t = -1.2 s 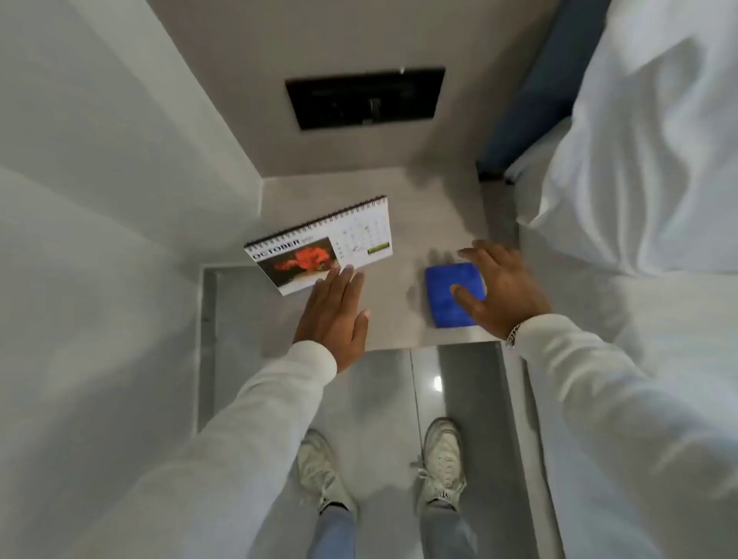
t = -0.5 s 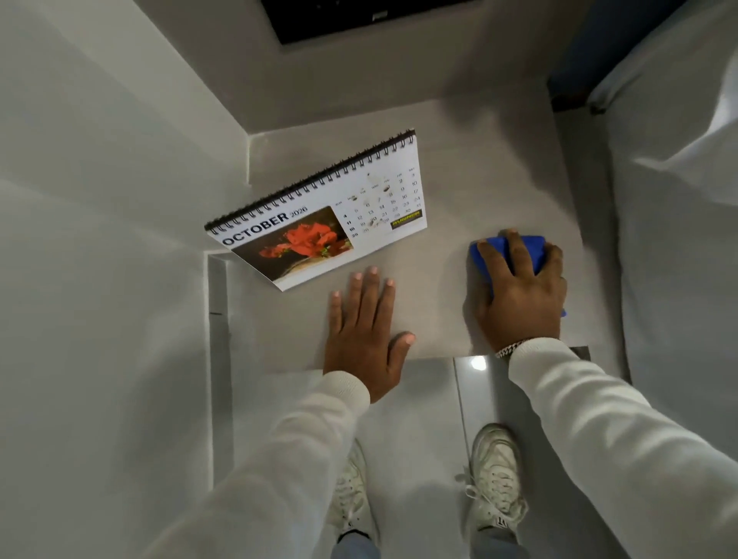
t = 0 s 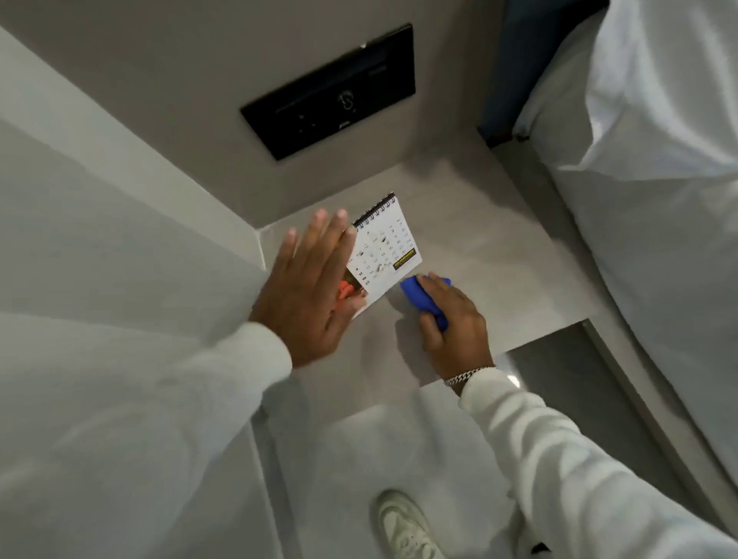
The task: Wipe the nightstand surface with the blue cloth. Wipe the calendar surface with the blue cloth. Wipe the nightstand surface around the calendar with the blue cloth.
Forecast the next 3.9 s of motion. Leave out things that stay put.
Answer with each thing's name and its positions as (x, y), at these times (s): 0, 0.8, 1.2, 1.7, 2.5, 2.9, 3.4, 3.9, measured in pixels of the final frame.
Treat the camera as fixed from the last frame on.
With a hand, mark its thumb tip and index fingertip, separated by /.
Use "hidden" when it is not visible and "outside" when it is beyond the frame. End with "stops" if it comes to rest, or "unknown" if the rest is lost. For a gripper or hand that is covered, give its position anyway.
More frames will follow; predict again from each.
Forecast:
blue cloth: (429, 300) (370, 286) (377, 276) (368, 292) (373, 342) (506, 277) (499, 288) (505, 290)
left hand: (360, 295)/(347, 232) (364, 290)/(366, 211) (363, 293)/(369, 210) (365, 291)/(370, 211) (359, 284)/(365, 213) (390, 287)/(385, 217) (439, 340)/(409, 298) (437, 341)/(408, 302)
right hand: (427, 315)/(421, 278) (345, 288)/(372, 256) (356, 277)/(379, 245) (348, 296)/(370, 265) (373, 336)/(386, 302) (505, 294)/(494, 255) (470, 317)/(476, 271) (471, 319)/(477, 272)

